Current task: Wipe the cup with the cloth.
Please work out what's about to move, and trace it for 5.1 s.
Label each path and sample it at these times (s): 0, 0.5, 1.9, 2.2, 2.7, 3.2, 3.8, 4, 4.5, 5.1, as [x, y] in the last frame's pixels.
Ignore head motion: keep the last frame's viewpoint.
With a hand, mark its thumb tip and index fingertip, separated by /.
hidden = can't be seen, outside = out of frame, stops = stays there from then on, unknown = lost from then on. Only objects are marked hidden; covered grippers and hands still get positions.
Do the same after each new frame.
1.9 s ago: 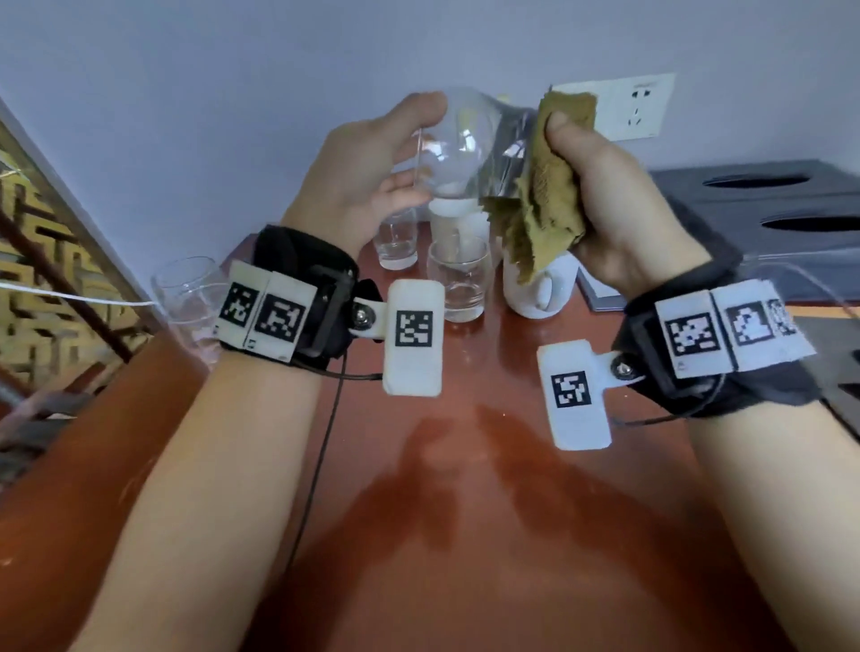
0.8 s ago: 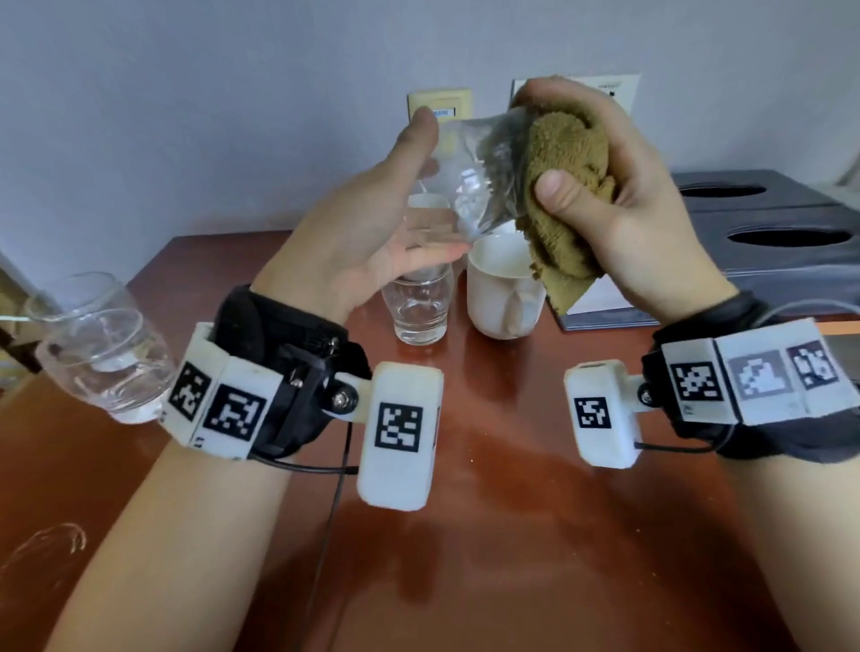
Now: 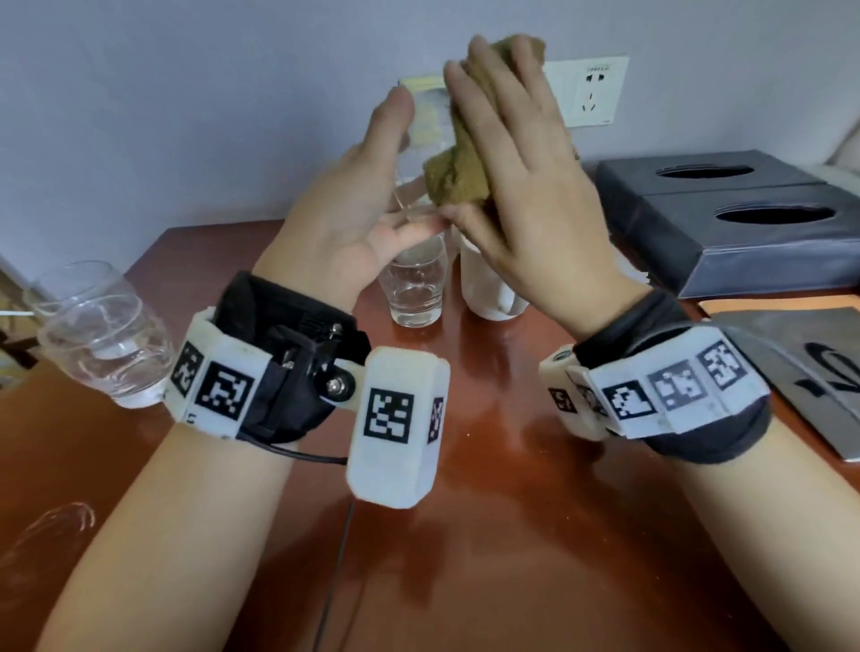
olive green cloth: [470, 148] [538, 164] [510, 162] [538, 165] [599, 205] [582, 127] [535, 152] [543, 107] [506, 107] [521, 97]
clear drinking glass: [430, 148] [461, 149] [456, 161] [476, 164] [508, 207] [520, 218] [471, 158] [522, 186] [491, 199] [496, 194]
left hand: [405, 93]/[427, 133] [462, 108]/[437, 110] [432, 88]/[438, 127] [473, 100]/[453, 115] [492, 136]/[471, 138] [514, 157]/[493, 142] [487, 109]/[452, 86] [499, 135]/[480, 123] [456, 128]/[450, 159] [462, 106]/[446, 132]
right hand: [427, 198]/[459, 77] [532, 99]/[581, 71] [474, 149]/[472, 103] [518, 104]/[517, 79] [597, 130]/[620, 133] [571, 116]/[574, 90] [511, 128]/[521, 118] [524, 62]/[539, 93] [471, 100]/[498, 100] [473, 99]/[495, 81]

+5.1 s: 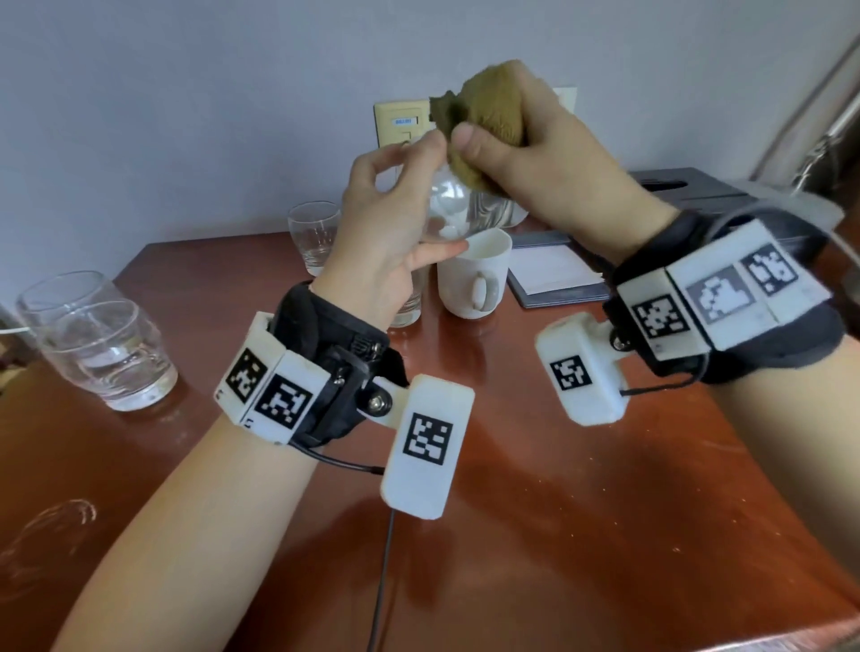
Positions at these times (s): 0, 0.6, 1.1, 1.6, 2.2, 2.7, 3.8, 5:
olive green cloth: [484, 121] [504, 87] [496, 74] [474, 106] [496, 120] [487, 139] [521, 80] [544, 135]
clear drinking glass: [466, 202] [425, 116] [402, 89] [395, 137] [471, 200] [472, 221] [438, 116] [472, 157]
left hand: [435, 129]/[422, 150] [426, 63]/[385, 35] [417, 88]/[343, 41] [434, 108]/[367, 107] [489, 231]/[434, 120] [494, 200]/[440, 147] [407, 71]/[432, 112] [475, 177]/[449, 96]
right hand: [445, 122]/[462, 108] [473, 76]/[487, 65] [466, 44]/[466, 49] [444, 112]/[470, 68] [461, 98]/[464, 95] [443, 150]/[452, 122] [456, 107]/[504, 59] [527, 88]/[491, 119]

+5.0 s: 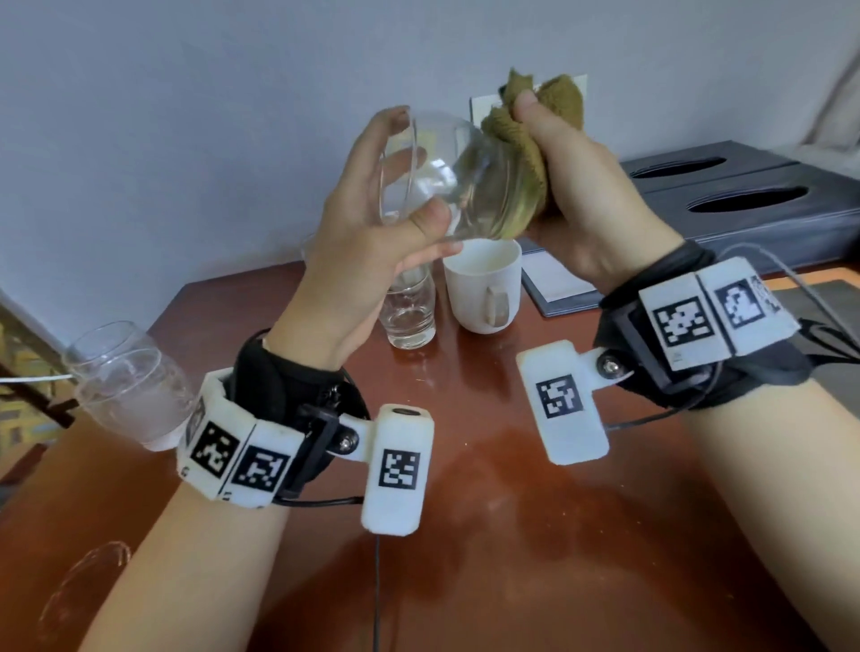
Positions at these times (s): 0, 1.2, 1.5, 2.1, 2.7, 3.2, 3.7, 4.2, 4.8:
olive green cloth: [531, 141] [519, 154] [470, 133] [510, 163] [459, 153] [516, 150] [496, 121] [458, 150] [460, 178]
clear drinking glass: [450, 177] [441, 189] [437, 203] [432, 153] [405, 184] [433, 142] [414, 165] [391, 165] [404, 185]
left hand: [452, 199]/[420, 118] [431, 178]/[414, 119] [434, 128]/[408, 137] [419, 148]/[385, 101] [369, 123]/[404, 174] [435, 157]/[387, 89] [444, 179]/[377, 95] [410, 144]/[354, 99] [461, 229]/[393, 121]
right hand: [505, 95]/[472, 132] [482, 119]/[480, 124] [416, 178]/[435, 80] [477, 99]/[437, 153] [397, 190]/[432, 100] [509, 77]/[435, 126] [424, 129]/[461, 86] [432, 112]/[416, 98] [456, 112]/[405, 119]

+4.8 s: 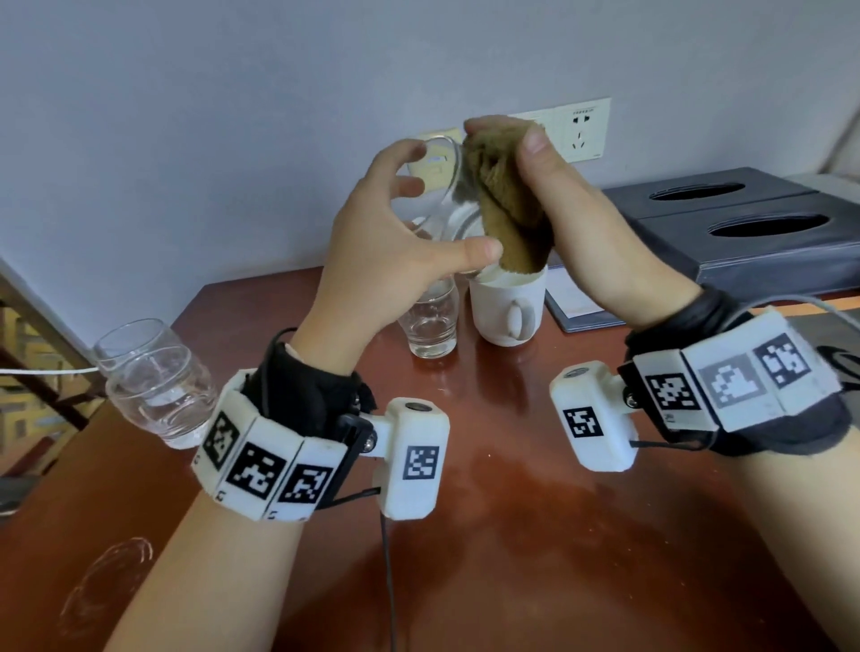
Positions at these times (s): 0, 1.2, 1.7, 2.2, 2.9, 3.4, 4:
olive green cloth: [508, 195] [538, 173] [539, 178] [527, 183] [523, 248] [473, 287] [455, 295]
clear drinking glass: [450, 199] [446, 191] [452, 187] [457, 200] [417, 181] [327, 307] [339, 320]
left hand: [505, 243]/[442, 138] [492, 149]/[431, 161] [496, 252]/[417, 129] [477, 278]/[463, 140] [426, 256]/[389, 115] [357, 303]/[326, 275] [356, 329]/[333, 272]
right hand: [511, 132]/[456, 136] [498, 169]/[512, 98] [496, 137]/[502, 115] [491, 146]/[488, 118] [495, 153]/[480, 197] [432, 271]/[442, 248] [415, 276]/[442, 259]

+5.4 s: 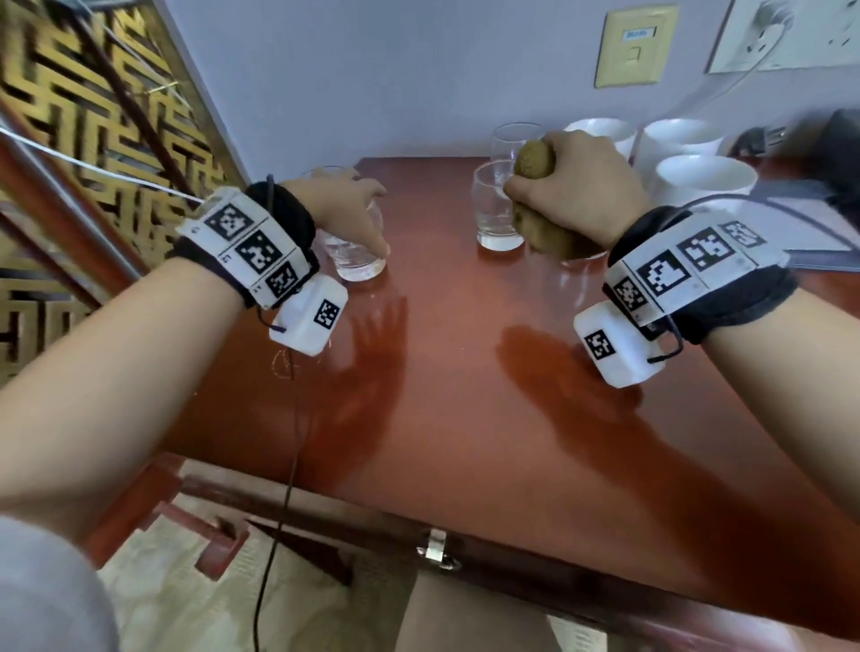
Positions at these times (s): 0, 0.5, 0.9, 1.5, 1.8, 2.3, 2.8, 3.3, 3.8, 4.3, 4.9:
olive green cloth: [544, 208] [554, 208] [648, 119] [750, 79] [765, 88] [764, 50] [731, 56] [715, 88] [768, 69] [735, 70] outside
clear drinking glass: [353, 242] [379, 199] [548, 42] outside outside outside outside [660, 14] [706, 28] outside [664, 118]
left hand: [391, 246]/[379, 183] [387, 211]/[370, 146] [539, 47]/[491, 24] [643, 71]/outside [643, 87]/outside outside outside outside [713, 16]/[682, 4] outside/[639, 15] [655, 67]/[615, 89]
right hand: [508, 174]/[528, 174] [518, 173]/[540, 174] [625, 48]/[636, 70] outside/[741, 17] outside/[702, 2] outside [709, 25]/outside [669, 116]/outside outside [685, 39]/[709, 21] outside

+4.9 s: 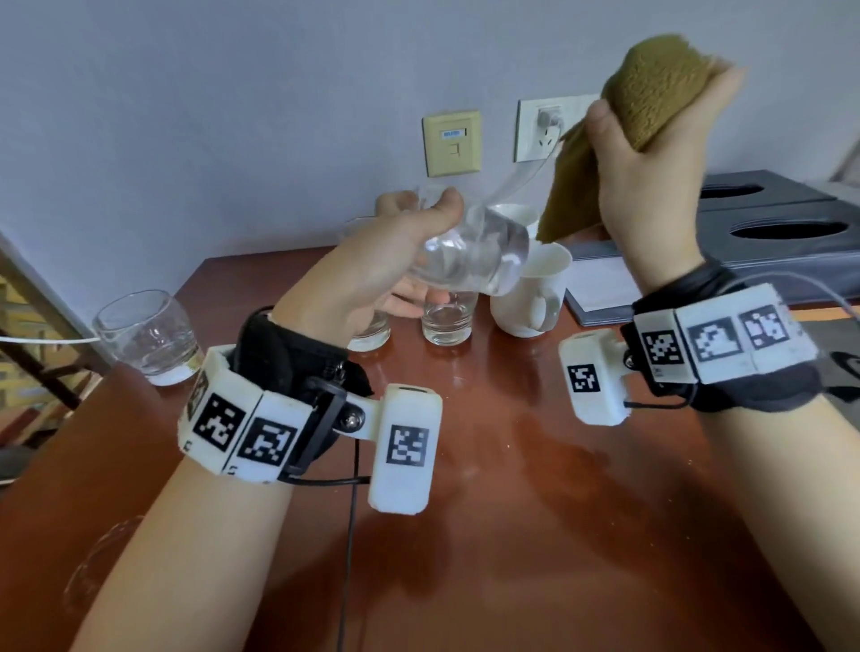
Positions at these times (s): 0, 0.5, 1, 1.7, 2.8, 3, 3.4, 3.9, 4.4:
olive green cloth: [632, 114] [509, 165] [487, 196] [539, 144] [461, 204] [504, 165] [483, 170] [479, 192] [541, 136]
clear drinking glass: [470, 249] [477, 229] [435, 217] [479, 206] [431, 214] [467, 225] [427, 187] [419, 148] [440, 159]
left hand: [458, 188]/[433, 200] [462, 170]/[436, 186] [436, 157]/[412, 180] [433, 150]/[481, 195] [437, 158]/[424, 189] [456, 179]/[442, 201] [403, 145]/[408, 171] [387, 125]/[383, 137] [422, 174]/[416, 83]
right hand: [602, 104]/[670, 89] [499, 119]/[526, 153] [442, 229]/[448, 152] [506, 153]/[524, 136] [432, 232]/[444, 177] [468, 171]/[495, 149] [454, 202]/[457, 143] [452, 168]/[474, 167] [509, 132]/[516, 104]

